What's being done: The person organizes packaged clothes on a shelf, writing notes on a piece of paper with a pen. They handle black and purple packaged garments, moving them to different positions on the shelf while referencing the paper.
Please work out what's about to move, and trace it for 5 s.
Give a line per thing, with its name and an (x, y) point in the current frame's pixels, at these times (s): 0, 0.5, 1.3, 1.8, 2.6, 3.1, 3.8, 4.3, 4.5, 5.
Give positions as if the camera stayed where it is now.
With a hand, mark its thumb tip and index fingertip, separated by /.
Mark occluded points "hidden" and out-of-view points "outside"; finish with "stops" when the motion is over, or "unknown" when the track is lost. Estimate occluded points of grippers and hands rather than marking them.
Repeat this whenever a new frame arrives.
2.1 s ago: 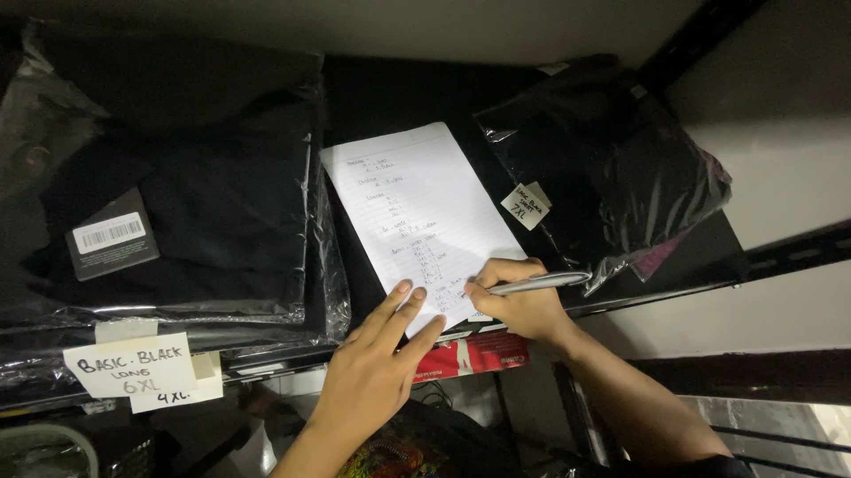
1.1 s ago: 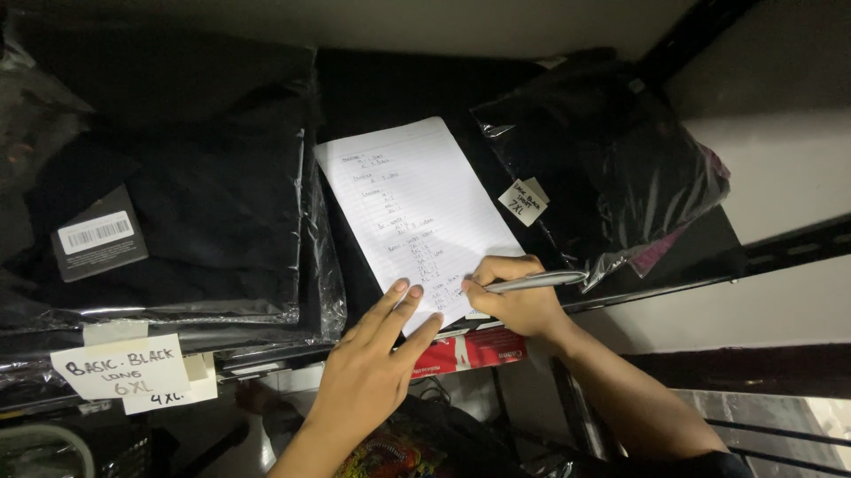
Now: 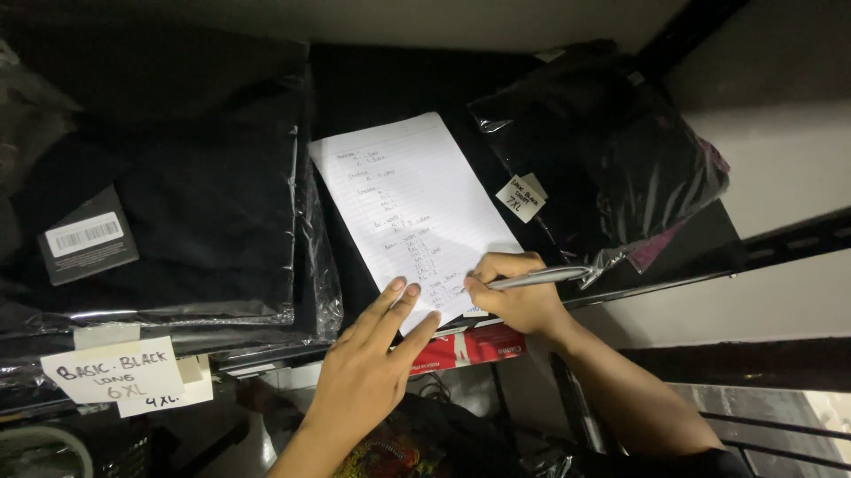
silver pen: (536, 278) (535, 278) (535, 279) (545, 276) (549, 271) (577, 275) (520, 351) (589, 282) (689, 285) (729, 227)
black packaged garment with 7XL label: (596, 159) (596, 159) (596, 159) (596, 159) (596, 159) (596, 159) (596, 159) (615, 153) (639, 159) (644, 131)
left hand: (408, 342)/(435, 318) (401, 343)/(437, 317) (403, 340)/(436, 316) (402, 345)/(437, 316) (405, 345)/(436, 318) (414, 340)/(428, 324) (392, 348)/(440, 317) (397, 345)/(443, 317) (402, 353)/(440, 316) (395, 344)/(441, 316)
right hand: (465, 281)/(486, 299) (468, 281)/(487, 299) (466, 280)/(486, 296) (475, 277)/(490, 294) (481, 277)/(495, 295) (524, 256)/(538, 275) (475, 337)/(478, 313) (596, 248)/(584, 245) (688, 258)/(682, 240) (776, 167)/(754, 189)

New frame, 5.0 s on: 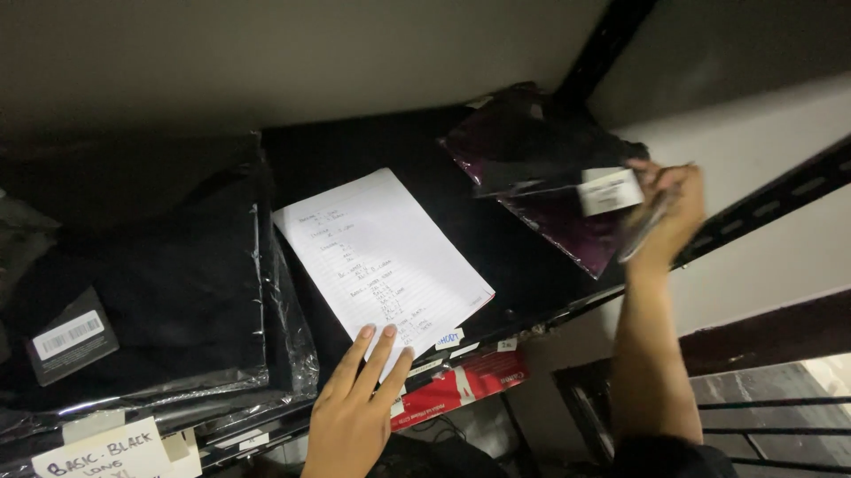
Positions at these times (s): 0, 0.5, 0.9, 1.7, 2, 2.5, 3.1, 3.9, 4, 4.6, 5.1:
silver pen: (646, 226) (641, 283) (638, 286) (682, 285) (649, 268) (683, 276) (674, 290) (507, 381) (507, 355) (478, 314) (477, 319)
black packaged garment with 7XL label: (558, 157) (535, 186) stops
right hand: (665, 170)/(660, 189) (598, 242)/(620, 243) (620, 242)/(614, 233) (625, 243)/(621, 251) (597, 241)/(599, 246) (642, 250)/(643, 254) (622, 258)/(626, 268) (441, 388)/(442, 381) (442, 359)/(443, 355) (421, 334)/(432, 339) (419, 338)/(431, 342)

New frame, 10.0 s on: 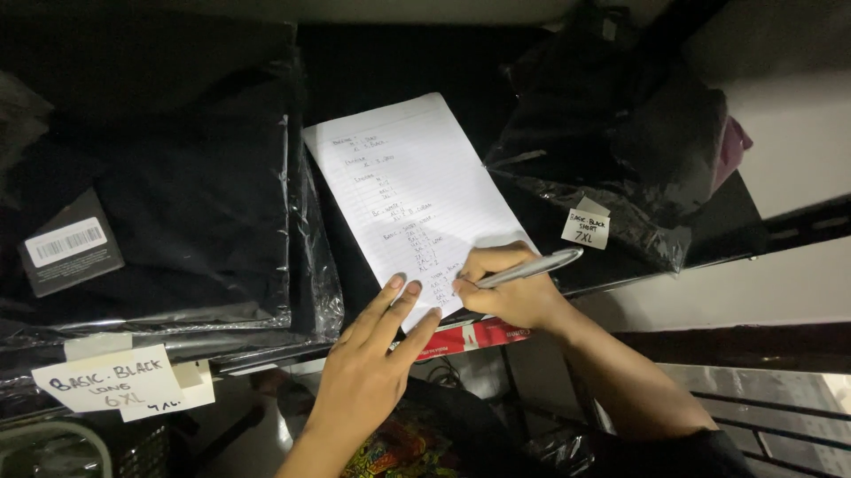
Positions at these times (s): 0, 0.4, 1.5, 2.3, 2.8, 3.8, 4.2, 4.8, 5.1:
silver pen: (524, 270) (523, 270) (556, 296) (532, 297) (556, 272) (524, 274) stops
left hand: (397, 338)/(437, 314) (398, 337)/(439, 314) (408, 338)/(438, 317) (425, 338)/(412, 303) (405, 338)/(435, 312) (393, 343)/(442, 314) stops
right hand: (456, 285)/(477, 299) (458, 286)/(481, 298) (480, 282)/(480, 294) (463, 277)/(475, 286) (471, 280)/(481, 279) (459, 288)/(483, 298) stops

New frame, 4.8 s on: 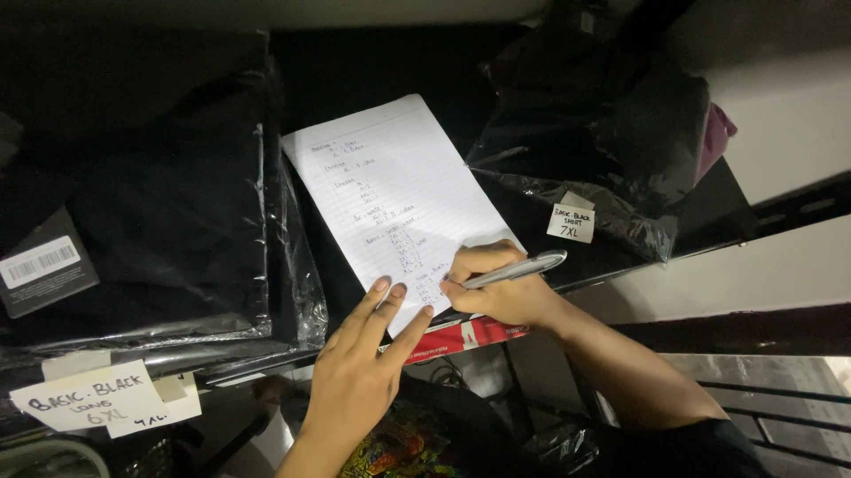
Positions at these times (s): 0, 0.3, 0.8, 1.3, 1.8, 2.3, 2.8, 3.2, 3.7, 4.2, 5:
silver pen: (509, 271) (508, 272) (548, 257) (528, 269) (535, 249) (539, 258) (507, 260) stops
left hand: (383, 342)/(429, 311) (384, 343)/(430, 310) (412, 336)/(413, 295) (378, 341)/(438, 307) (384, 340)/(438, 308) (380, 341)/(436, 307) (385, 340)/(433, 312) (383, 341)/(432, 312) (385, 342)/(432, 311) (378, 344)/(431, 313) (377, 339)/(430, 313)
right hand: (445, 286)/(472, 294) (442, 286)/(473, 295) (472, 260)/(479, 275) (458, 277)/(472, 289) (465, 260)/(480, 278) (464, 257)/(482, 277) (437, 269)/(463, 283) stops

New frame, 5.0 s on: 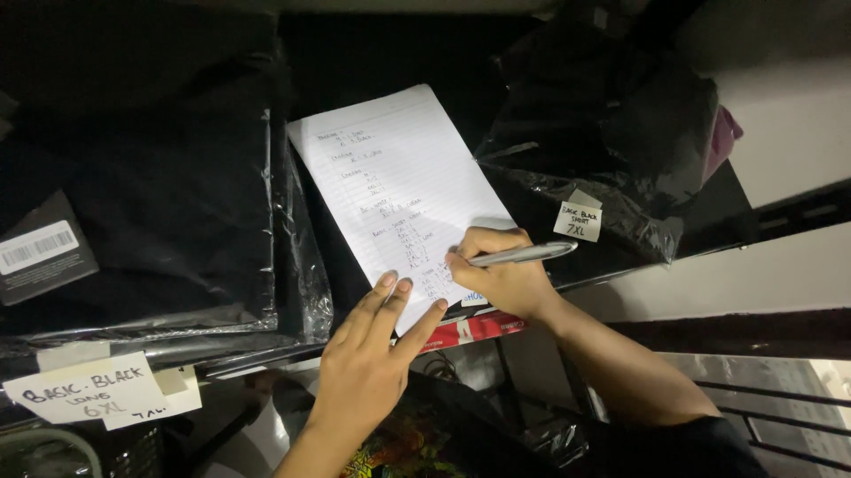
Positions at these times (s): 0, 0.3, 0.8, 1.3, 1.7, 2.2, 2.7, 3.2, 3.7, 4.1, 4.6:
silver pen: (517, 255) (522, 254) (520, 255) (518, 256) (523, 256) (521, 255) (524, 257) (547, 253) (531, 272) (529, 270) (543, 267)
right hand: (448, 258)/(472, 274) (452, 259)/(472, 277) (451, 259)/(471, 277) (448, 258)/(473, 277) (452, 256)/(473, 275) (455, 260)/(475, 276) (456, 259)/(476, 275) (475, 248)/(491, 272) (460, 279)/(476, 294) (458, 279)/(475, 293) (467, 276)/(480, 292)

